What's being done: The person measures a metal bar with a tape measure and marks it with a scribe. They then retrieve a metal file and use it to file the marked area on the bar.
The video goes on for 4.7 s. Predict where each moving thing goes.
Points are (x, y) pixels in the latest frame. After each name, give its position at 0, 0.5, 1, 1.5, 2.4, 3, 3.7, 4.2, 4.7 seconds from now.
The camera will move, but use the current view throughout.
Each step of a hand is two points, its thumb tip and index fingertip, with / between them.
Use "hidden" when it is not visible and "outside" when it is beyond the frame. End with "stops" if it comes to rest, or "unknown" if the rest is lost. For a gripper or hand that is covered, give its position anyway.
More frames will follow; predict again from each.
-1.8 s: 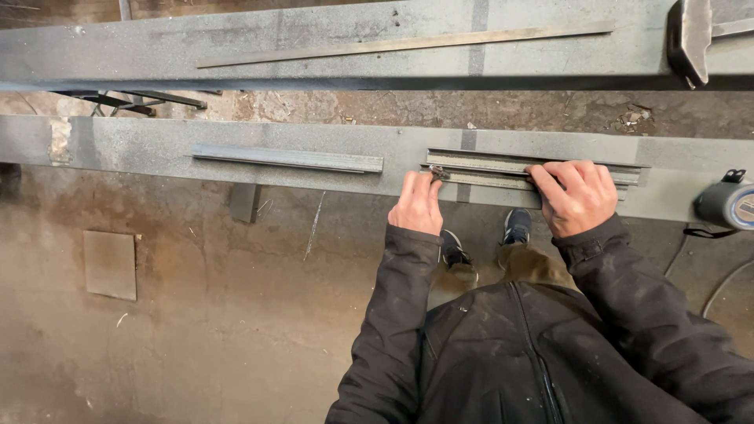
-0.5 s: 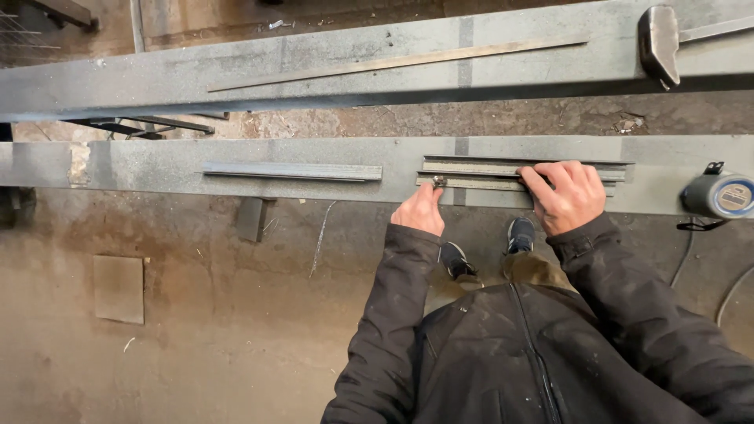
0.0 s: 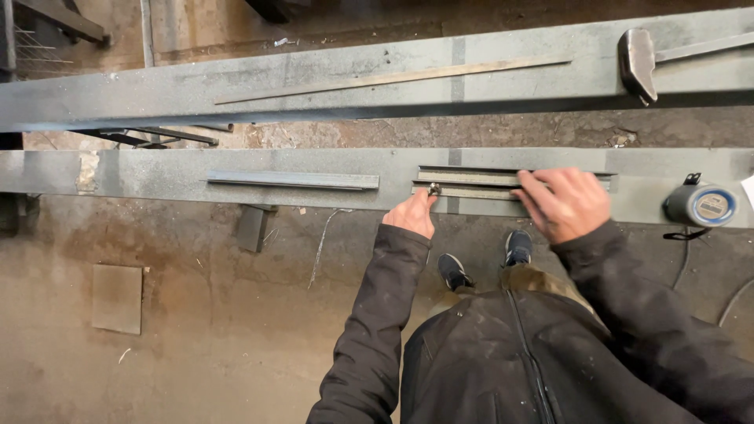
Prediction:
left hand: (435, 198)/(425, 206) (427, 202)/(424, 200) (430, 194)/(424, 190) (430, 195)/(423, 184) (430, 196)/(423, 189) (429, 194)/(422, 193) stops
right hand: (524, 185)/(524, 174) (558, 164)/(551, 139) (468, 187)/(468, 181) (469, 184)/(468, 185) (474, 181)/(470, 185) stops

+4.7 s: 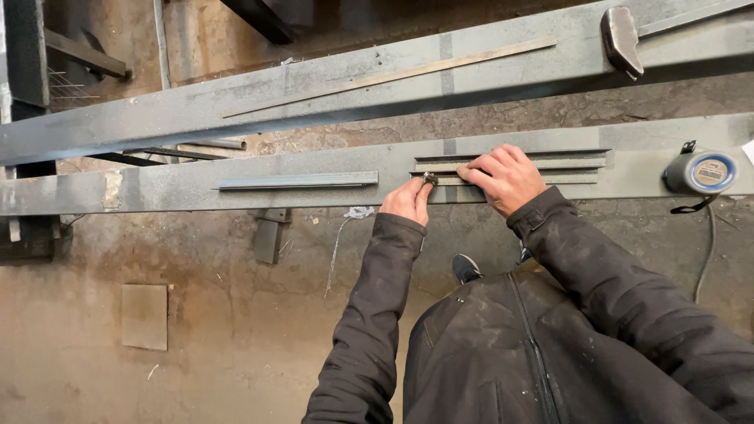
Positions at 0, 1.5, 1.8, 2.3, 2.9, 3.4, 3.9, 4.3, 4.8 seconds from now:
right hand: (467, 167)/(467, 173) (467, 168)/(468, 174) (468, 167)/(467, 173) (468, 167)/(469, 174) (468, 167)/(468, 174) (470, 167)/(468, 173) (467, 167)/(466, 173) (687, 46)/(689, 1) (693, 35)/(697, 31)

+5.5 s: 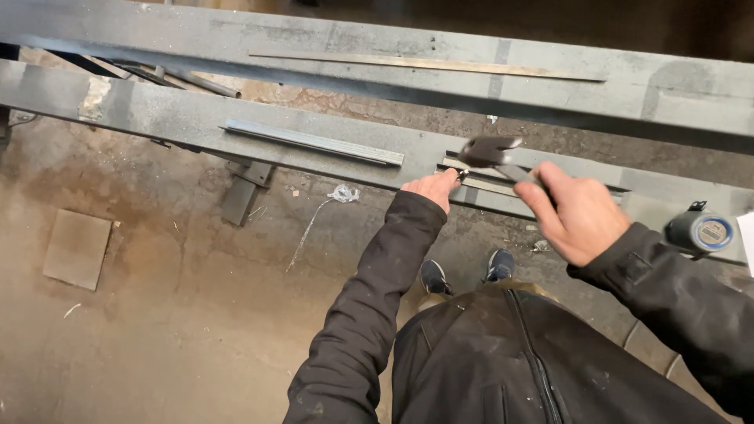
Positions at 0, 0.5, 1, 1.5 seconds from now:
small dark metal punch: (461, 175) (459, 175) (471, 191) (514, 191)
steel hammer with metal handle: (504, 166) (571, 188) (627, 277) (637, 289)
left hand: (451, 185)/(451, 180) (453, 183)/(447, 182) (462, 201)/(462, 192) (504, 200)/(510, 191)
right hand: (524, 190)/(537, 192) (581, 217)/(580, 226) (629, 307)/(619, 321) (636, 320)/(634, 333)

